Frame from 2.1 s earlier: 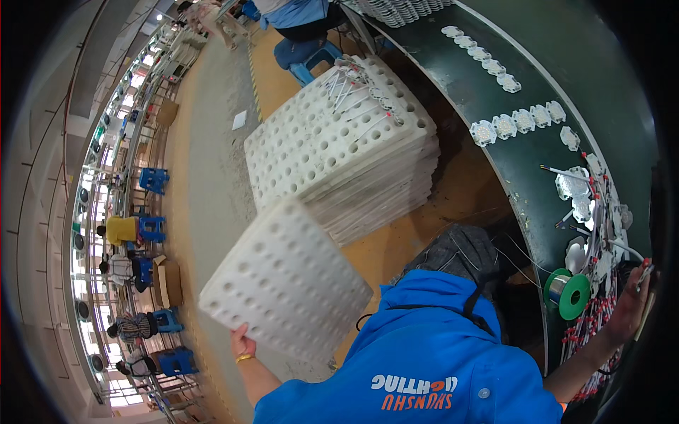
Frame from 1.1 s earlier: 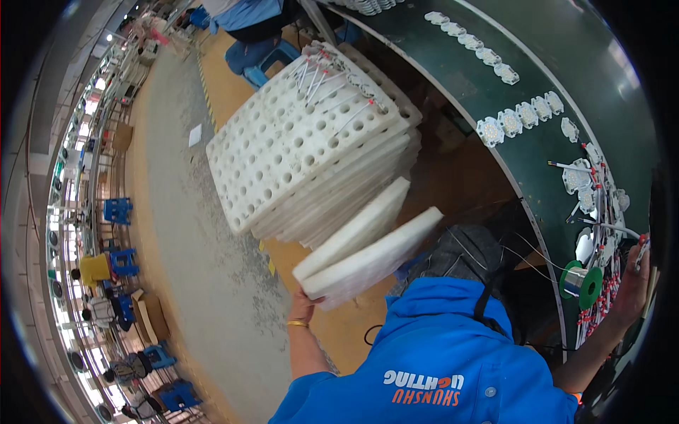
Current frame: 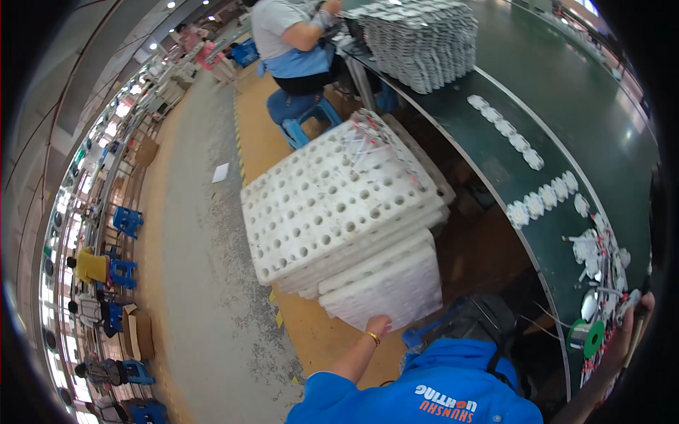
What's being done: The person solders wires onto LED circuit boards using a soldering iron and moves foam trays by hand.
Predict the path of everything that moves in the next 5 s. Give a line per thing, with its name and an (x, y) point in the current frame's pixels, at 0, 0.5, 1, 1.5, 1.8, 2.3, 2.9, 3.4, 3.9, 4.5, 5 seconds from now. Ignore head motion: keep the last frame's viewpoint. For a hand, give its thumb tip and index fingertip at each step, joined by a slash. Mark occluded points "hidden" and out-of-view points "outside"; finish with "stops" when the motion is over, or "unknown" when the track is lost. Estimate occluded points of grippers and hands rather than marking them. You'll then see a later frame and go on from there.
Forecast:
pair of white foam trays: (384, 284) (443, 286) stops
white perforated foam tray: (334, 199) (334, 199) (336, 204) (349, 209) (358, 207) stops
soldering iron: hidden hidden (638, 306) (636, 302) (632, 303) (615, 316) (617, 302) (617, 313) (628, 311) (628, 325) (626, 339)
LED board with wire: (632, 301) (627, 312) (624, 306) (620, 306) (613, 308) (590, 318) (584, 306) (564, 321) (383, 172) (391, 159) (395, 162)
left hand: (389, 314)/(391, 317) (353, 245)/(340, 226) (365, 246)/(359, 236) (382, 258)/(377, 249) (444, 260)/(439, 245) (580, 330)/(584, 322) (574, 311)/(580, 300) (556, 306)/(569, 299) (376, 185)/(371, 183) (384, 169)/(377, 164) (493, 202)/(497, 197)
right hand: (633, 312)/(642, 297) (627, 320)/(639, 305) (623, 315)/(636, 300) (620, 315)/(633, 301) (612, 317)/(630, 304) (591, 321)/(609, 314) (600, 308)/(609, 292) (596, 318)/(611, 300) (614, 314)/(623, 303) (617, 329)/(626, 318) (619, 340)/(621, 333)

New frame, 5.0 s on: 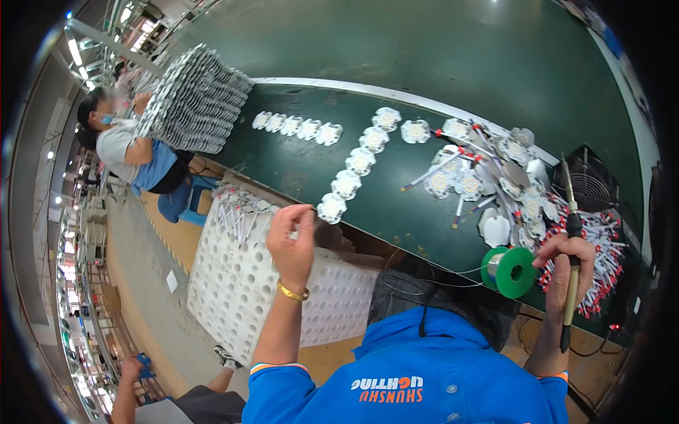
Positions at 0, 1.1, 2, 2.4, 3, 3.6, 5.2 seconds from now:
soldering iron: (574, 249) (564, 263) (571, 270) (561, 284) (574, 271) (566, 261) (562, 223)
white wire with red grommet: hidden (468, 156) (521, 254) (515, 258) (465, 224) (474, 219) (492, 237)
left hand: (304, 214)/(303, 208) (457, 160)/(454, 151) (523, 270)/(522, 256) (518, 266)/(518, 257) (475, 241)/(473, 222) (482, 234)/(481, 222) (500, 242)/(502, 239)
right hand: (560, 257)/(561, 244) (540, 281)/(552, 266) (538, 255)/(563, 246) (525, 272)/(542, 286) (550, 261)/(567, 264) (540, 260)/(558, 257) (529, 233)/(551, 215)

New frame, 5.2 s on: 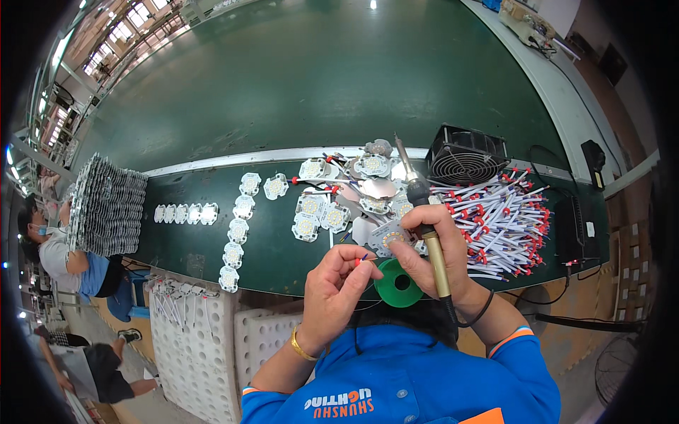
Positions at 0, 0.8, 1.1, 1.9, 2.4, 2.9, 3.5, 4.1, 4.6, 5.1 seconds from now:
soldering iron: (426, 220) (412, 231) (409, 232) (403, 237) (404, 237) (461, 284) (453, 312) (446, 315) (446, 313) (452, 305)
white LED board: (388, 237) (381, 255) (379, 256) (377, 259) (377, 258) (384, 257) (383, 259) (384, 259) (382, 259) (378, 255)
white wire with red grommet: (358, 262) (357, 272) (356, 273) (356, 276) (356, 275) (365, 276) (367, 276) (368, 277) (367, 277) (362, 273)
left hand: (367, 264)/(372, 258) (370, 272)/(372, 262) (370, 273)/(372, 265) (369, 276)/(370, 268) (371, 275)/(372, 268) (378, 275)/(380, 270) (378, 278)/(381, 272) (379, 279)/(381, 271) (378, 275)/(379, 272) (372, 271)/(375, 269)
right hand: (393, 245)/(408, 220) (392, 259)/(395, 238) (390, 260)/(392, 239) (389, 264)/(387, 243) (389, 262)/(388, 242) (480, 336)/(465, 289) (452, 317)/(445, 316) (444, 316)/(436, 323) (439, 319)/(429, 320) (448, 304)/(446, 308)

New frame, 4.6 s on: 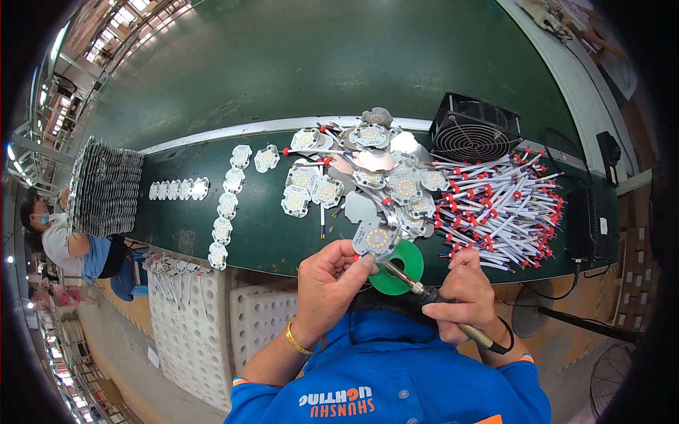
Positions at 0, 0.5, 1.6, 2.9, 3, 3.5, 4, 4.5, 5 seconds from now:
soldering iron: (443, 305) (450, 298) (417, 224) (390, 255) (392, 248) (380, 214) (401, 173) (458, 199) (430, 208)
white LED board: (376, 240) (371, 234) (384, 231) hidden hidden hidden (366, 281) (370, 216) (380, 227)
white wire with red grommet: (358, 259) (353, 254) (367, 239) hidden hidden hidden (334, 267) (338, 216) (354, 229)
left hand: (370, 258)/(372, 254) (364, 252)/(367, 250) (370, 247)/(372, 233) (378, 326)/(388, 323) (385, 324)/(396, 321) (385, 318)/(393, 311) (344, 277)/(348, 270) (343, 222)/(345, 219) (354, 233)/(357, 226)
right hand: (436, 311)/(424, 312) (447, 295)/(443, 301) (391, 231)/(403, 227) (384, 276)/(385, 265) (382, 274)/(383, 264) (362, 249)/(369, 230) (362, 195)/(371, 168) (402, 237)/(424, 206) (397, 225)/(405, 216)

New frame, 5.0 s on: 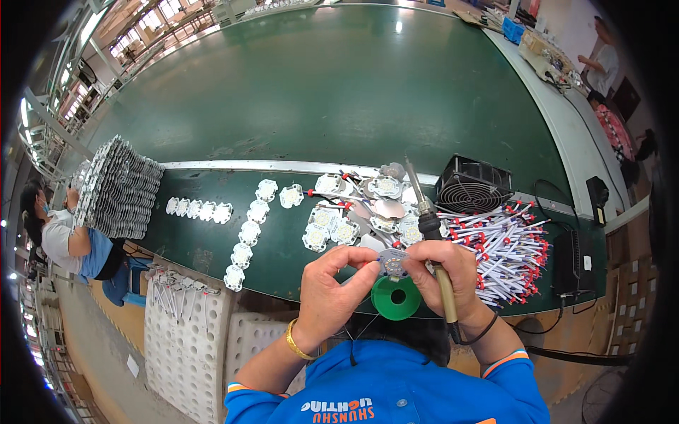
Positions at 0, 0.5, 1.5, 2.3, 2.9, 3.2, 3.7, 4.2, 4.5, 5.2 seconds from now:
soldering iron: (435, 249) (430, 250) (460, 297) (451, 298) (460, 294) (461, 295) (456, 299) (452, 305) (450, 301) (456, 299)
white wire with red grommet: (371, 264) (370, 265) (357, 271) stops
right hand: (407, 262)/(416, 255) (405, 261)/(410, 255) (472, 333)/(466, 299) (450, 309)/(444, 310) (458, 302)/(457, 302) (459, 304)/(459, 306) (456, 308)/(452, 311) (446, 322)/(442, 317) (444, 314)/(443, 312) (458, 313)/(451, 313)

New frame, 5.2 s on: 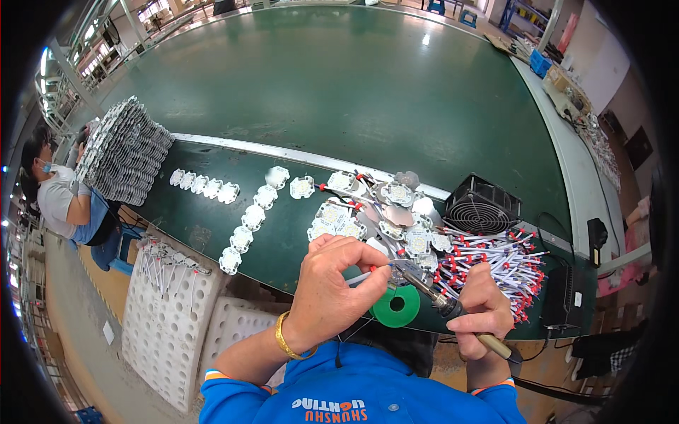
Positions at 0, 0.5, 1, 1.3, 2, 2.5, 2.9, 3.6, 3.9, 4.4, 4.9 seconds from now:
soldering iron: (456, 314) (452, 314) (464, 308) (444, 264) (431, 251) (419, 253) (414, 248) (458, 252) (479, 233) (488, 240) (459, 264)
white LED board: (403, 272) (403, 272) (397, 268) (403, 264) (405, 268) (391, 275) (387, 268) (279, 271) (174, 290) (178, 266) (182, 265)
white wire with red grommet: (367, 273) (367, 273) (374, 262) (379, 254) (378, 267) (371, 274) (366, 260) (278, 270) (177, 296) (176, 275) hidden
left hand: (383, 272)/(379, 271) (382, 272)/(378, 271) (381, 266)/(380, 265) (381, 260)/(382, 259) (380, 266)/(380, 260) (379, 262)/(378, 283) (364, 262)/(371, 264) (275, 275)/(274, 269) (181, 297)/(186, 297) (173, 276)/(171, 275) (305, 243)/(298, 227)
right hand: (455, 328)/(451, 326) (449, 329)/(444, 326) (458, 312)/(458, 315) (428, 280)/(435, 264) (412, 263)/(422, 254) (401, 263)/(410, 253) (398, 256)/(405, 247) (435, 249)/(441, 240) (470, 239)/(472, 228) (476, 247)/(480, 234) (447, 270)/(451, 261)

